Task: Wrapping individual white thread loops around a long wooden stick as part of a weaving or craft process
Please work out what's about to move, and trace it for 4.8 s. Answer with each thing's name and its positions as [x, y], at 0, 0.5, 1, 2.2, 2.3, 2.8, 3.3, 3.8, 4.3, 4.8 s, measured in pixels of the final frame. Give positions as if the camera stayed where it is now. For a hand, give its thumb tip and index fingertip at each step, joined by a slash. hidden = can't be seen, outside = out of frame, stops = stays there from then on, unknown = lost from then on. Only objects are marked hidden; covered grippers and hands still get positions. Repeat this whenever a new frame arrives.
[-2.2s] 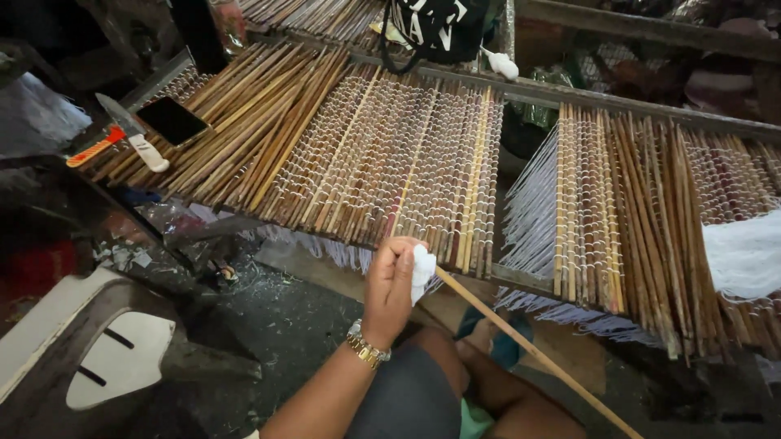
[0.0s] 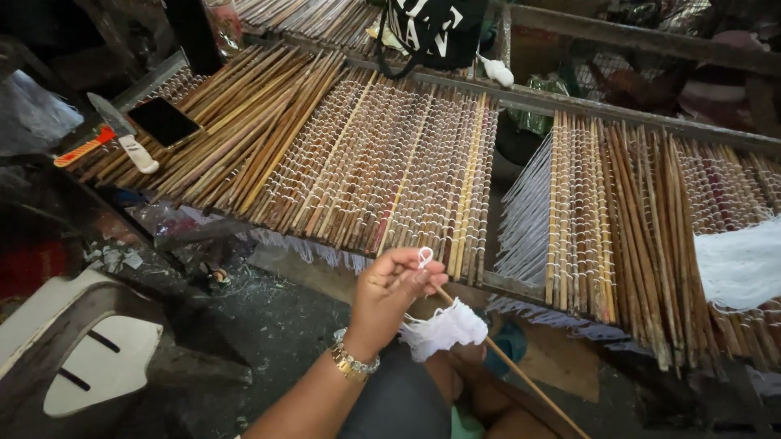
long wooden stick: hidden hidden [518, 362] outside outside outside outside outside outside outside
bundle of white thread loops: [444, 330] [458, 323] [467, 373] outside outside outside outside outside outside outside
left hand: [427, 271]/[427, 254] [455, 302]/[446, 264] [529, 373]/[537, 359] outside [568, 424]/[589, 415] outside outside outside/[584, 435] [561, 387]/[569, 422] [469, 307]/[469, 326]

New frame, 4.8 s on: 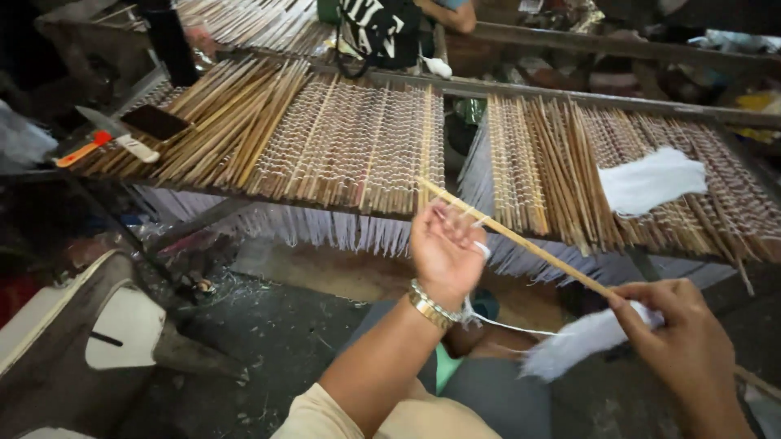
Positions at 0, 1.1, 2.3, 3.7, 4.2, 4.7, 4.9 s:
long wooden stick: [592, 284] [612, 293] [534, 255] [531, 248] [554, 255] [540, 264] [548, 262]
bundle of white thread loops: [583, 340] [602, 349] [574, 336] [582, 349] [596, 348] [579, 355] [584, 354]
left hand: [440, 204]/[442, 215] [567, 302]/[569, 309] [578, 304]/[586, 305] [580, 300]/[574, 285] [544, 289]/[543, 269] [558, 289]/[564, 288] [537, 284]/[541, 280]
right hand: [613, 303]/[615, 294] [630, 321]/[630, 296] [607, 308]/[614, 307] [614, 310]/[620, 317] [641, 320]/[630, 309] [610, 311]/[626, 318] [623, 314]/[638, 324]

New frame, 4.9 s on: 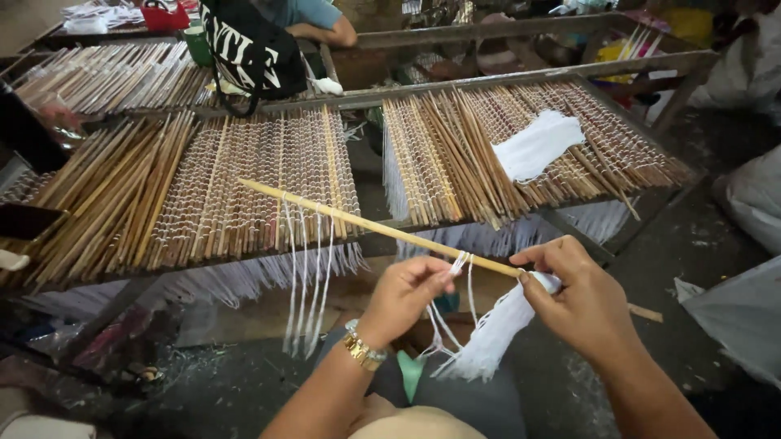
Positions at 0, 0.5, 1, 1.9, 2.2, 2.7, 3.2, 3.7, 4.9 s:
long wooden stick: [447, 251] [452, 248] [473, 245] [505, 245] [495, 247] [462, 249] [384, 247] [369, 229] [352, 218]
bundle of white thread loops: [498, 327] [503, 318] [503, 314] [529, 315] [524, 319] [511, 307] [474, 327] [493, 317] [491, 302]
left hand: [445, 274]/[449, 268] [426, 248]/[436, 267] [355, 220]/[361, 234] [444, 320]/[449, 323] [393, 243]/[396, 209] [476, 278]/[482, 278] [485, 288]/[485, 282] [492, 292]/[486, 286] [501, 292]/[494, 284]
right hand: [519, 279]/[533, 284] [517, 274]/[513, 264] [531, 268]/[529, 259] [552, 262]/[555, 251] [548, 265]/[552, 260] [545, 274]/[526, 254] [508, 273]/[502, 273] stops

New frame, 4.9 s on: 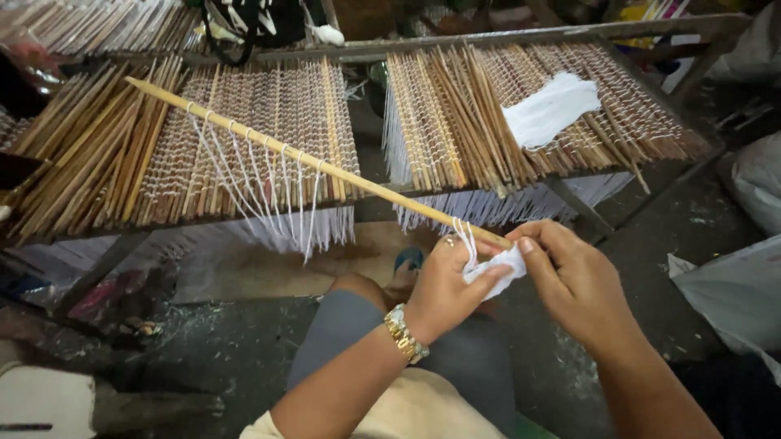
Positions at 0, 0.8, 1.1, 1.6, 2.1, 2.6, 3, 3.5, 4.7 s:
long wooden stick: [354, 179] [381, 184] [387, 194] [381, 185] [400, 183] [443, 174] [400, 201] [343, 184] [349, 158]
bundle of white thread loops: [498, 273] [488, 292] [497, 292] [489, 291] [495, 279] [526, 283] [505, 290] [488, 290] [507, 275]
left hand: [509, 263]/[501, 254] [468, 235]/[475, 239] [425, 221]/[436, 229] [427, 213]/[439, 230] [353, 182]/[359, 195] [348, 270]/[359, 292] [485, 259]/[493, 265] [502, 256]/[500, 254] [518, 264]/[504, 247]
right hand: [520, 243]/[512, 247] [525, 244]/[519, 244] [534, 247]/[522, 246] [523, 243]/[517, 245] [533, 237]/[535, 233] [569, 222]/[571, 218] [539, 256]/[529, 243] [515, 247]/[514, 239] [535, 238]/[515, 233]

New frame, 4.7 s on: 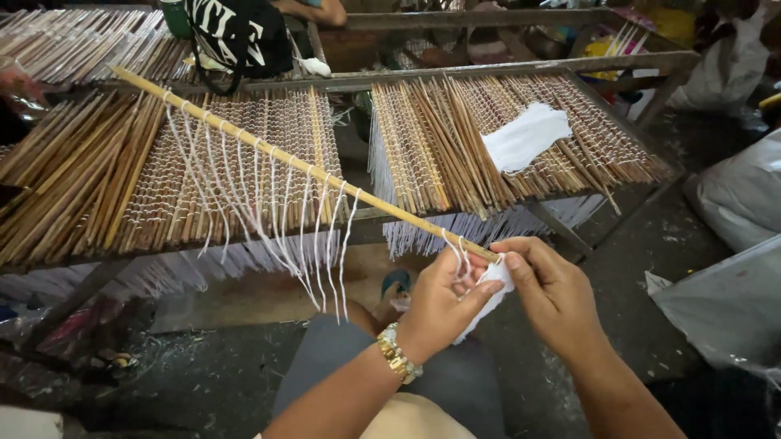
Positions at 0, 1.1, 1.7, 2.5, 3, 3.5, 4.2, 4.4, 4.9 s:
long wooden stick: [336, 183] [334, 188] [332, 185] [351, 192] [353, 194] [341, 188] [349, 187] [345, 180] [354, 179]
bundle of white thread loops: [488, 293] [462, 313] [475, 310] [491, 301] [486, 304] [481, 308] [490, 310] [484, 311] [472, 298]
left hand: [498, 282]/[485, 266] [469, 256]/[479, 262] [484, 271]/[492, 264] [437, 236]/[432, 237] [451, 252]/[447, 253] [437, 235]/[436, 239] [405, 224]/[418, 236] [424, 226]/[434, 243] [384, 206]/[389, 223]
right hand: [513, 256]/[495, 252] [495, 262]/[496, 256] [498, 261]/[502, 258] [519, 255]/[511, 253] [519, 255]/[510, 253] [515, 255]/[506, 254] [517, 253]/[508, 252] [512, 253]/[505, 254] [507, 246]/[505, 251]

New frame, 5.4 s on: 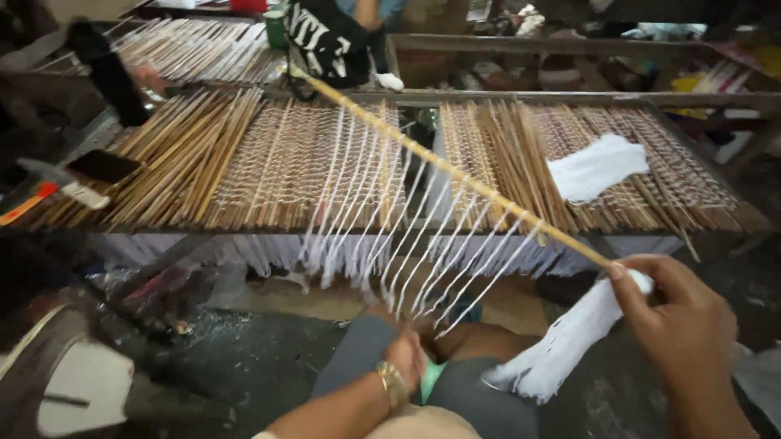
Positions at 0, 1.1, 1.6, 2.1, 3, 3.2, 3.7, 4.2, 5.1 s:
long wooden stick: [464, 178] [427, 200] [309, 194] [246, 226] [346, 203] [344, 192] [353, 174] [356, 177] [367, 185]
bundle of white thread loops: [574, 335] [537, 335] [504, 351] [677, 394] [509, 408] stops
left hand: [422, 339]/[425, 344] [533, 293]/[549, 293] [456, 259]/[470, 261] [366, 259]/[382, 256] [505, 286]/[515, 292] [516, 290]/[512, 303] [491, 274]/[502, 286] [516, 291]/[530, 295] [464, 257]/[464, 280]
right hand: [614, 271]/[616, 271] [590, 288]/[579, 297] [586, 310]/[569, 301] [578, 351]/[585, 361] [533, 294]/[521, 287] [536, 286]/[522, 282] [540, 288]/[533, 279] [537, 292]/[534, 274] [541, 289]/[519, 262]

